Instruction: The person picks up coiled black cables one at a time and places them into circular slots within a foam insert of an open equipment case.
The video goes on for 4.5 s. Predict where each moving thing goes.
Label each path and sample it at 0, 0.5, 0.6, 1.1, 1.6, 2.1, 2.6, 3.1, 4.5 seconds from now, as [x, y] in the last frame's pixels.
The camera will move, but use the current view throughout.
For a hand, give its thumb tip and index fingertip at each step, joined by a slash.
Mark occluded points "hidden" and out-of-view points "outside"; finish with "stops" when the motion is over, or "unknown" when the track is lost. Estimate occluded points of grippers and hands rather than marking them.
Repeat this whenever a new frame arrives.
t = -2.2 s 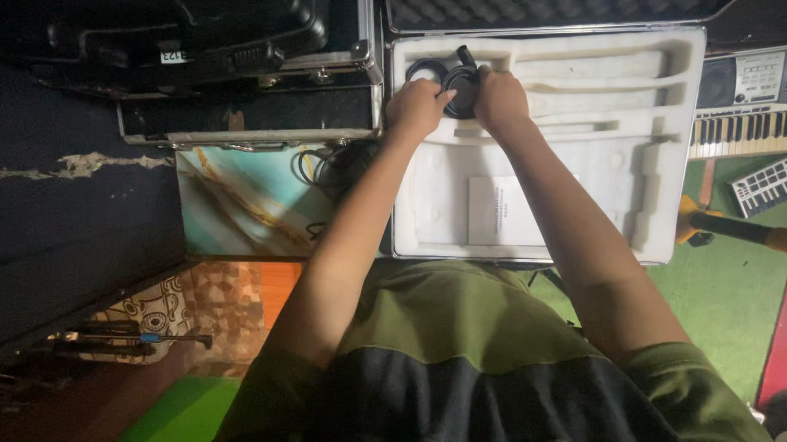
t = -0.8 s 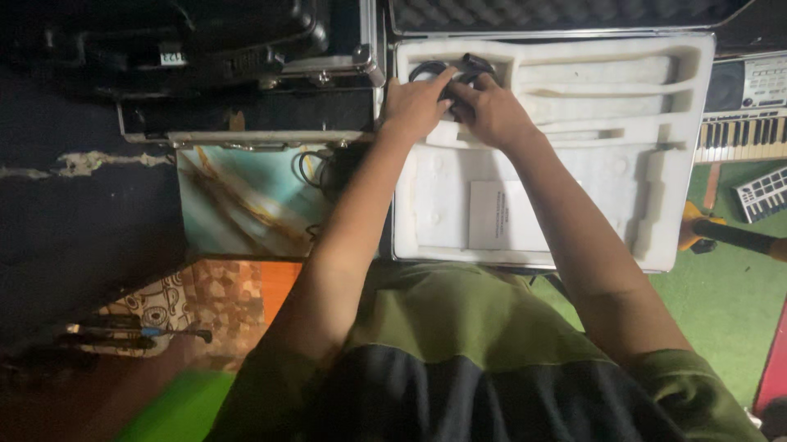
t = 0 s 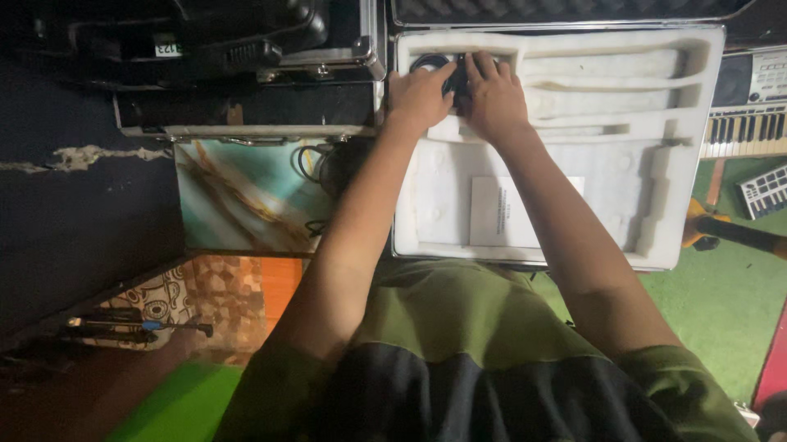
left hand: [451, 95]/[453, 61] [447, 85]/[455, 55] [448, 87]/[454, 55] [448, 103]/[449, 61] [452, 108]/[448, 78] [449, 99]/[446, 73] [450, 115]/[444, 80] [452, 224]/[442, 169] [81, 277]/[66, 253]
right hand: [460, 108]/[469, 54] [459, 104]/[461, 60] [458, 104]/[462, 62] [456, 110]/[476, 60] [469, 94]/[479, 50] [456, 115]/[468, 75] [474, 129]/[489, 79] [548, 206]/[562, 159] [193, 246]/[184, 212]

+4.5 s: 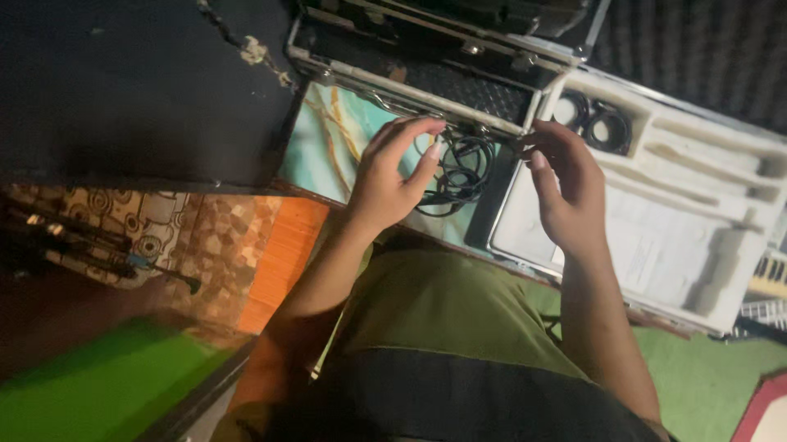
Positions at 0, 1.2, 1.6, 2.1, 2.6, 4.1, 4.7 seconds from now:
black cable with metal plugs: [455, 167] [474, 144] [489, 103] [513, 62] [534, 66] [498, 36] [525, 60]
left hand: [435, 148]/[437, 123] [458, 137]/[461, 140] [452, 59]/[460, 71] outside [454, 24]/[473, 41] [398, 27]/[420, 51] [485, 121]/[498, 83]
right hand: [535, 157]/[538, 128] [488, 150]/[494, 136] [502, 132]/[507, 121] [565, 89]/[563, 85] [622, 55]/[605, 48] [547, 28]/[535, 37] [550, 8]/outside

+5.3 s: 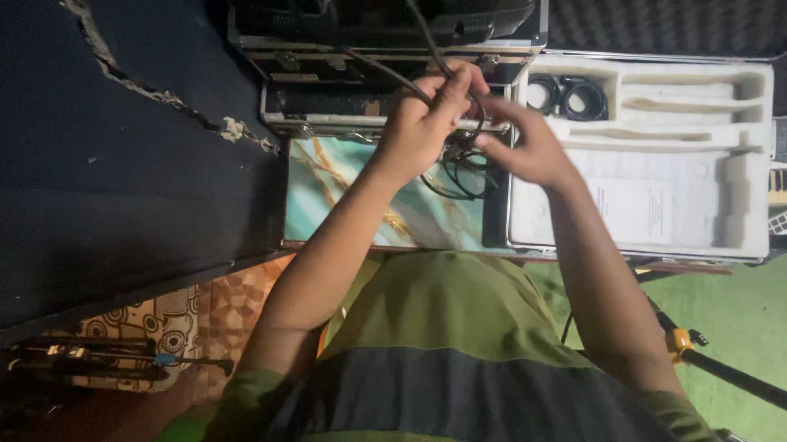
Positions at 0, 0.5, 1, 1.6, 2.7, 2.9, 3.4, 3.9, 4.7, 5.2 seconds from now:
black cable with metal plugs: [424, 68] [395, 66] [436, 114] [534, 116] [684, 144] [684, 139] [671, 145] [661, 153] [673, 157] [669, 160]
left hand: [463, 75]/[480, 91] [418, 84]/[436, 78] [477, 117]/[502, 117] [572, 126]/[586, 119] [680, 146]/[662, 135] [670, 145]/[657, 147] [665, 188]/[666, 154] [678, 151]/[685, 127] [695, 127]/[664, 95] [693, 125]/[654, 107]
right hand: [475, 138]/[475, 104] [484, 132]/[471, 127] [498, 151]/[488, 121] [588, 162]/[584, 134] [758, 140]/[729, 140] [748, 140]/[723, 131] [737, 123]/[716, 114] [690, 148]/[664, 135] [748, 162]/[728, 148] [695, 190]/[684, 164]

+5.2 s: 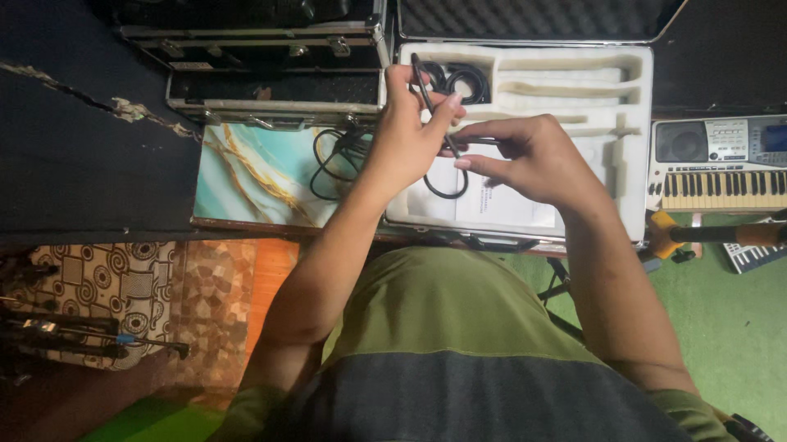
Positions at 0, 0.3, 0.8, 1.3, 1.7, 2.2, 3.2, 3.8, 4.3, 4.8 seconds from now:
black cable with metal plugs: [444, 133] [453, 126] [475, 121] [479, 109] [488, 102] [485, 98] [462, 107] [453, 132] [467, 123] [463, 111]
left hand: [457, 96]/[426, 81] [460, 90]/[425, 84] [470, 116]/[471, 105] [469, 106]/[486, 98] [468, 99]/[490, 149] [466, 105]/[492, 121] [432, 91]/[460, 102] [446, 107]/[449, 132] [471, 97]/[472, 112] [448, 102]/[457, 111]
right hand: [465, 161]/[462, 137] [467, 147]/[471, 138] [491, 108]/[493, 108] [504, 86]/[492, 89] [517, 76]/[501, 86] [521, 77]/[505, 88] [482, 92]/[472, 93] [467, 140]/[473, 91] [486, 125]/[488, 119] [484, 110]/[485, 109]

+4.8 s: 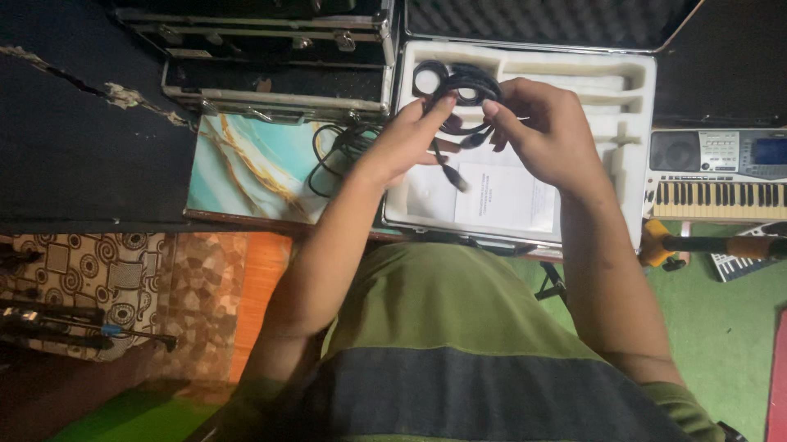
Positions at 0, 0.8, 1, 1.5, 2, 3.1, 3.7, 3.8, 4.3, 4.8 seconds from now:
black cable with metal plugs: [465, 108] [461, 100] [470, 95] [468, 98] [458, 98] [474, 102] [478, 103] [476, 102] [472, 107] [462, 84]
left hand: [450, 98]/[458, 108] [438, 86]/[449, 93] [446, 86]/[454, 103] [447, 95]/[453, 112] [435, 92]/[447, 102] [457, 116]/[456, 108] [457, 123]/[461, 114] [454, 121]/[459, 111] [451, 120]/[447, 107] [446, 98]/[433, 83]
right hand: [487, 107]/[487, 107] [482, 99]/[476, 106] [488, 94]/[484, 101] [484, 99]/[480, 99] [474, 110]/[472, 104] [486, 112]/[485, 94] [488, 117]/[488, 101] [488, 118]/[488, 102] [482, 117]/[475, 114] [467, 88]/[468, 78]

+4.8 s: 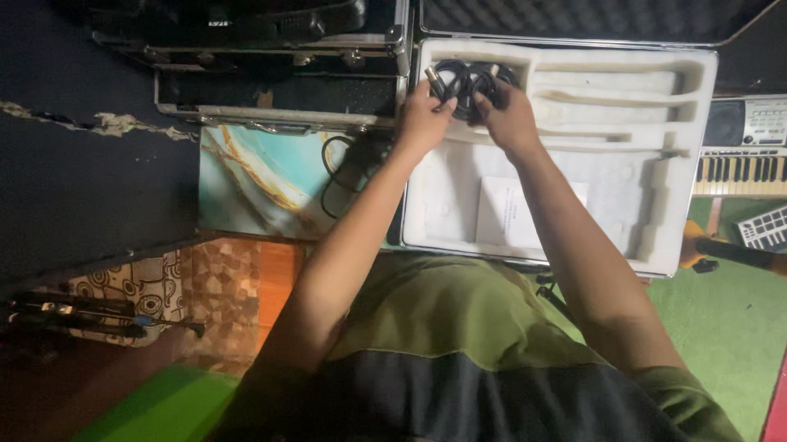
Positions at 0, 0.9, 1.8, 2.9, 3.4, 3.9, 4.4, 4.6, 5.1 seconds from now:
black cable with metal plugs: [471, 90] [466, 77] [461, 75] stops
left hand: [453, 104]/[439, 86] [448, 74]/[443, 65] [463, 80]/[445, 49] [460, 92]/[465, 66] [467, 94]/[463, 64] [462, 90]/[466, 65] [452, 95]/[462, 66] [455, 89]/[465, 68] [442, 77]/[450, 61]
right hand: [476, 97]/[477, 83] [482, 79]/[480, 66] [475, 73]/[477, 63] [472, 90]/[474, 60] [471, 96]/[472, 59] [468, 91]/[479, 57] [472, 91]/[486, 53] [476, 93]/[491, 58] [479, 92]/[486, 61]

